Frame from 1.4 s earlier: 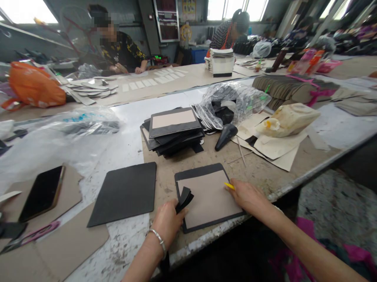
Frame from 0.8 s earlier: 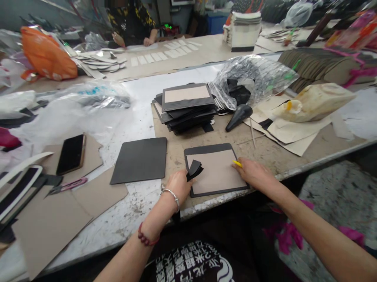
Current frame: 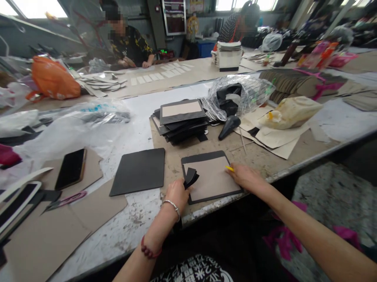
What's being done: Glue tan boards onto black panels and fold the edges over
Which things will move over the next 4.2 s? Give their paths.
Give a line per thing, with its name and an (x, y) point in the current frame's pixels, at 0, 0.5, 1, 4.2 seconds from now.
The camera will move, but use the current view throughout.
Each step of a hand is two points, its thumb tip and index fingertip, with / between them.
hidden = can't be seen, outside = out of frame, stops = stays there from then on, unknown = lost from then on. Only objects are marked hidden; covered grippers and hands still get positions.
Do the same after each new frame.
yellow-handled glue brush: (230, 169) (229, 169) (233, 165) (295, 103)
tan rectangular board: (211, 178) (211, 178) (212, 178) (198, 176)
black rounded panel: (211, 175) (211, 175) (211, 176) (198, 174)
right hand: (227, 170)/(231, 172) (228, 171)/(232, 172) (227, 170)/(233, 171) (290, 102)/(290, 103)

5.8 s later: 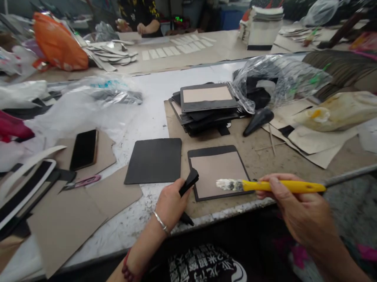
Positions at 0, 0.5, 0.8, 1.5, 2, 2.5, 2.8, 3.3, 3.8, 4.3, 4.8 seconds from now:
yellow-handled glue brush: (268, 186) (235, 198) (263, 197) (322, 206) (269, 204) (291, 216) (280, 193) (298, 234) (277, 196) (288, 218) (297, 192)
bundle of black fabric strips: (188, 183) (192, 217) (197, 217) (188, 212) (178, 189) (170, 189) (172, 194) (174, 207) (178, 200) (179, 195) (182, 184)
tan rectangular board: (219, 173) (219, 173) (219, 173) (219, 173) (219, 176) (222, 186) (221, 188) (230, 193) (225, 187) (223, 186) (215, 179)
black rounded panel: (219, 171) (219, 171) (219, 171) (219, 171) (218, 174) (221, 183) (219, 183) (229, 190) (224, 183) (223, 183) (214, 177)
left hand: (187, 188)/(188, 190) (179, 210)/(196, 202) (181, 208)/(198, 200) (179, 207)/(190, 195) (191, 184)/(188, 183) (187, 186)/(185, 197) (189, 192)/(180, 209) (190, 201)/(181, 212) (196, 196)/(184, 206) (196, 191)/(184, 200) (200, 184)/(190, 195)
right hand: (263, 184)/(252, 183) (239, 192)/(237, 193) (264, 192)/(263, 193) (320, 188)/(306, 191) (249, 175)/(253, 181) (262, 182)/(263, 191) (267, 190)/(268, 198) (269, 194)/(275, 206) (263, 192)/(263, 199) (265, 181)/(268, 194) (307, 184)/(288, 184)

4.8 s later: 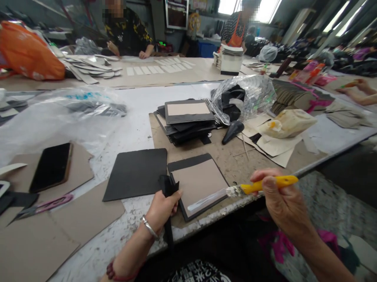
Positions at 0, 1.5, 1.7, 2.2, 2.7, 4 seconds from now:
yellow-handled glue brush: (261, 186) (221, 203) (241, 192) (241, 201) (217, 208) (215, 204)
right hand: (266, 178)/(255, 180) (229, 194)/(223, 199) (245, 183)/(239, 188) (244, 194)/(239, 197) (202, 209)/(210, 210) (200, 208)/(211, 203)

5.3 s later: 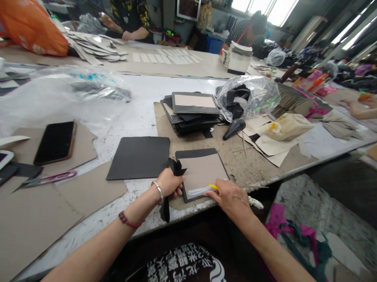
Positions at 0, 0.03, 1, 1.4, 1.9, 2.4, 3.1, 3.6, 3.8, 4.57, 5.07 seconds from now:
yellow-handled glue brush: (227, 194) (226, 193) (209, 185) (227, 207) (237, 180) (235, 179) (235, 180) (234, 180) (235, 181) (233, 179) (240, 178)
bundle of black fabric strips: (175, 170) (175, 169) (185, 190) (171, 211) (183, 176) (184, 175) (183, 174) (184, 174) (184, 175) (179, 172) (185, 212)
tan rectangular board: (204, 175) (204, 174) (209, 168) stops
single black fabric strip: hidden hidden hidden (199, 213) (209, 185) (210, 184) (209, 185) (208, 186) (209, 186) (208, 186) (212, 185)
left hand: (185, 178)/(182, 186) (185, 178)/(182, 186) (202, 201)/(195, 210) (189, 219)/(182, 230) (190, 185)/(185, 192) (190, 185)/(187, 190) (190, 187)/(188, 191) (190, 187)/(188, 191) (190, 187)/(188, 190) (184, 186)/(183, 186) (178, 208)/(200, 195)
right hand: (207, 192)/(218, 190) (205, 194)/(216, 191) (199, 188)/(206, 194) (219, 203)/(221, 213) (228, 179)/(234, 185) (228, 179)/(233, 183) (228, 179)/(233, 183) (228, 180)/(233, 184) (228, 180)/(233, 183) (228, 180)/(233, 183) (234, 177)/(238, 179)

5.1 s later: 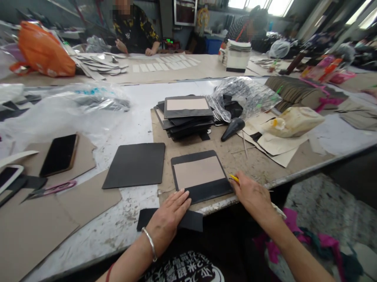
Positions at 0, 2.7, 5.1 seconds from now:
yellow-handled glue brush: (239, 182) (164, 125) (286, 117)
bundle of black fabric strips: (177, 220) (144, 198) hidden
black rounded panel: (201, 177) (183, 105) (178, 111)
left hand: (170, 216)/(193, 201) (139, 201)/(144, 188) unknown
right hand: (232, 181)/(236, 183) (154, 131)/(163, 133) (283, 118)/(280, 118)

